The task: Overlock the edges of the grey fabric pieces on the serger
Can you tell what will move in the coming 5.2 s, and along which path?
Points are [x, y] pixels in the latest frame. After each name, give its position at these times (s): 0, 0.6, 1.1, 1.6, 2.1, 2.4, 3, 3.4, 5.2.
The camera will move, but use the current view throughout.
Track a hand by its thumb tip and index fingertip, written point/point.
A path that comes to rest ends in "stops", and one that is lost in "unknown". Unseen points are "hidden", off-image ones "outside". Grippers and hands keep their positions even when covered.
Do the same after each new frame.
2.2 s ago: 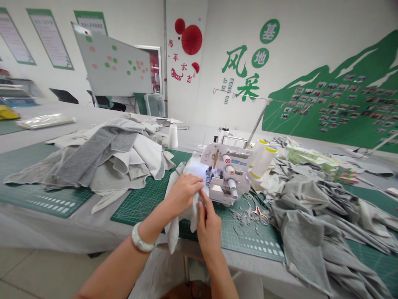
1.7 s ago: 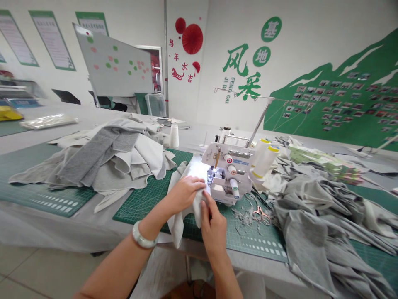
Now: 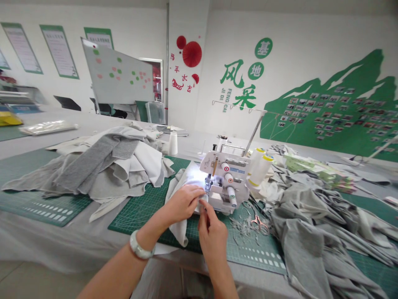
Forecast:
light grey fabric piece: [182, 196] [183, 194] [183, 196] [182, 197] [182, 196] [182, 197] [181, 197] [181, 197] [183, 206]
right hand: [204, 210]/[200, 202] [198, 213]/[200, 201] [199, 216]/[201, 199] stops

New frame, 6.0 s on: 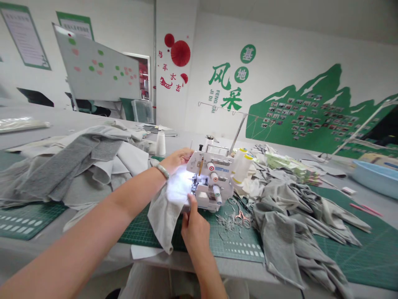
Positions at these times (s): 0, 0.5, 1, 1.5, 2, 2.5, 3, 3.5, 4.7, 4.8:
light grey fabric piece: [169, 208] [166, 213] [169, 218] [169, 220] [175, 227] [174, 231] [172, 231] [172, 227] stops
left hand: [201, 153]/[201, 157] [186, 186]/[189, 186] [188, 200]/[195, 197] [190, 202]/[195, 197] [191, 201]/[196, 196] [192, 202]/[196, 197] [190, 202]/[195, 195] [186, 198]/[189, 192] [201, 155]/[199, 159] [197, 153]/[195, 157]
right hand: [189, 216]/[189, 196] [185, 209]/[186, 198] [194, 211]/[188, 207] [176, 219]/[177, 226] [186, 239]/[184, 242] [171, 280]/[171, 292] [190, 215]/[193, 200] [190, 208]/[188, 202] stops

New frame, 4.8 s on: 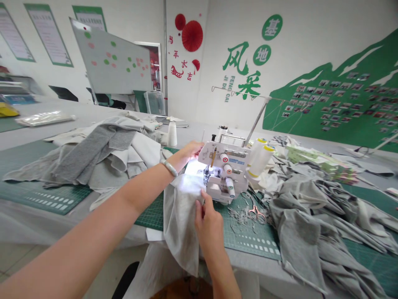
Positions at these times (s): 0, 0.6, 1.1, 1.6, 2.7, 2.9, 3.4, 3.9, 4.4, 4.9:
light grey fabric piece: [182, 214] [183, 220] [183, 220] [183, 220] [183, 218] [182, 220] [184, 217] [185, 215] [185, 210] [185, 207]
left hand: [209, 144]/[207, 148] [200, 191]/[206, 190] [199, 192]/[206, 190] [199, 192]/[206, 190] [199, 189]/[205, 187] [199, 190]/[204, 190] [199, 187]/[204, 184] [200, 190]/[205, 186] stops
right hand: [200, 202]/[200, 193] [203, 209]/[207, 196] [200, 211]/[199, 212] [199, 212]/[197, 214] [198, 210]/[196, 217] [199, 209]/[196, 216] [200, 204]/[198, 210] [199, 202]/[198, 207] stops

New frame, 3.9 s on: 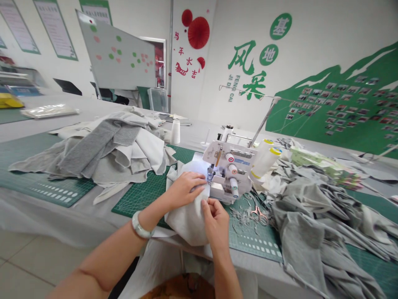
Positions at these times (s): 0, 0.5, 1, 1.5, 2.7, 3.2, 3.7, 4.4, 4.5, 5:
light grey fabric piece: [188, 213] [189, 207] [189, 205] [190, 200] [188, 186] [187, 181] [188, 178] [189, 178] [189, 178] [186, 174]
left hand: [204, 189]/[209, 185] [205, 186]/[207, 186] [204, 188]/[209, 185] [205, 190]/[209, 186] [204, 193]/[208, 193] [205, 191]/[209, 186] [205, 189]/[208, 181] [204, 182]/[208, 175] [204, 181]/[208, 174] [204, 177]/[204, 174]
right hand: [203, 200]/[202, 205] [204, 199]/[202, 205] [205, 199]/[202, 205] [204, 199]/[202, 207] [201, 199]/[200, 211] [202, 198]/[200, 211] [204, 200]/[200, 210] [208, 202]/[203, 208] [210, 200]/[206, 201] [205, 202]/[204, 191]

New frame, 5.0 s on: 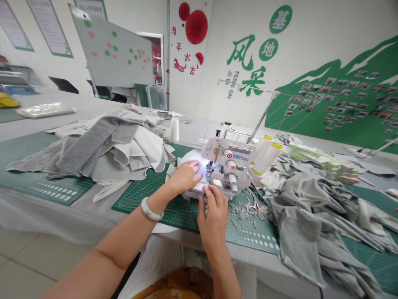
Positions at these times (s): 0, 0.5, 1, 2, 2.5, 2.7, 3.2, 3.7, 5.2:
light grey fabric piece: [185, 171] [181, 173] [185, 181] [185, 178] [186, 180] [186, 180] [186, 180] [186, 186] [169, 223]
left hand: [202, 173]/[203, 171] [199, 172]/[195, 173] [197, 177]/[195, 180] [218, 136]/[219, 135] unknown
right hand: [204, 197]/[203, 187] [205, 198]/[203, 187] [200, 196]/[199, 183] [197, 196]/[193, 182] [198, 197]/[194, 182] [197, 197]/[194, 182] [197, 197]/[194, 182] [201, 198]/[197, 194] [191, 193]/[190, 197]

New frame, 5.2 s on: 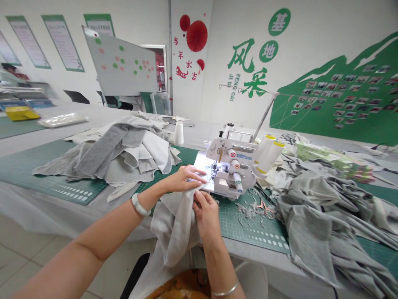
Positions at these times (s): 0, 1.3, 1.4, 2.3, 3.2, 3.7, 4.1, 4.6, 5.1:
light grey fabric piece: [177, 219] [184, 216] [184, 217] [183, 216] [182, 215] [182, 213] [183, 213] [184, 215] [184, 217]
left hand: [201, 184]/[207, 184] [209, 188]/[215, 184] [209, 189]/[216, 184] [207, 188]/[214, 183] [204, 181]/[211, 169] [219, 136]/[216, 141] [221, 143]/[216, 146] [206, 166]/[207, 168] [206, 181]/[213, 180]
right hand: [197, 191]/[197, 195] [209, 194]/[210, 199] [208, 194]/[209, 200] [211, 191]/[214, 191] [209, 187]/[208, 183] [209, 187]/[207, 184] [210, 187]/[208, 184] [209, 191]/[205, 184] [207, 197]/[209, 188]

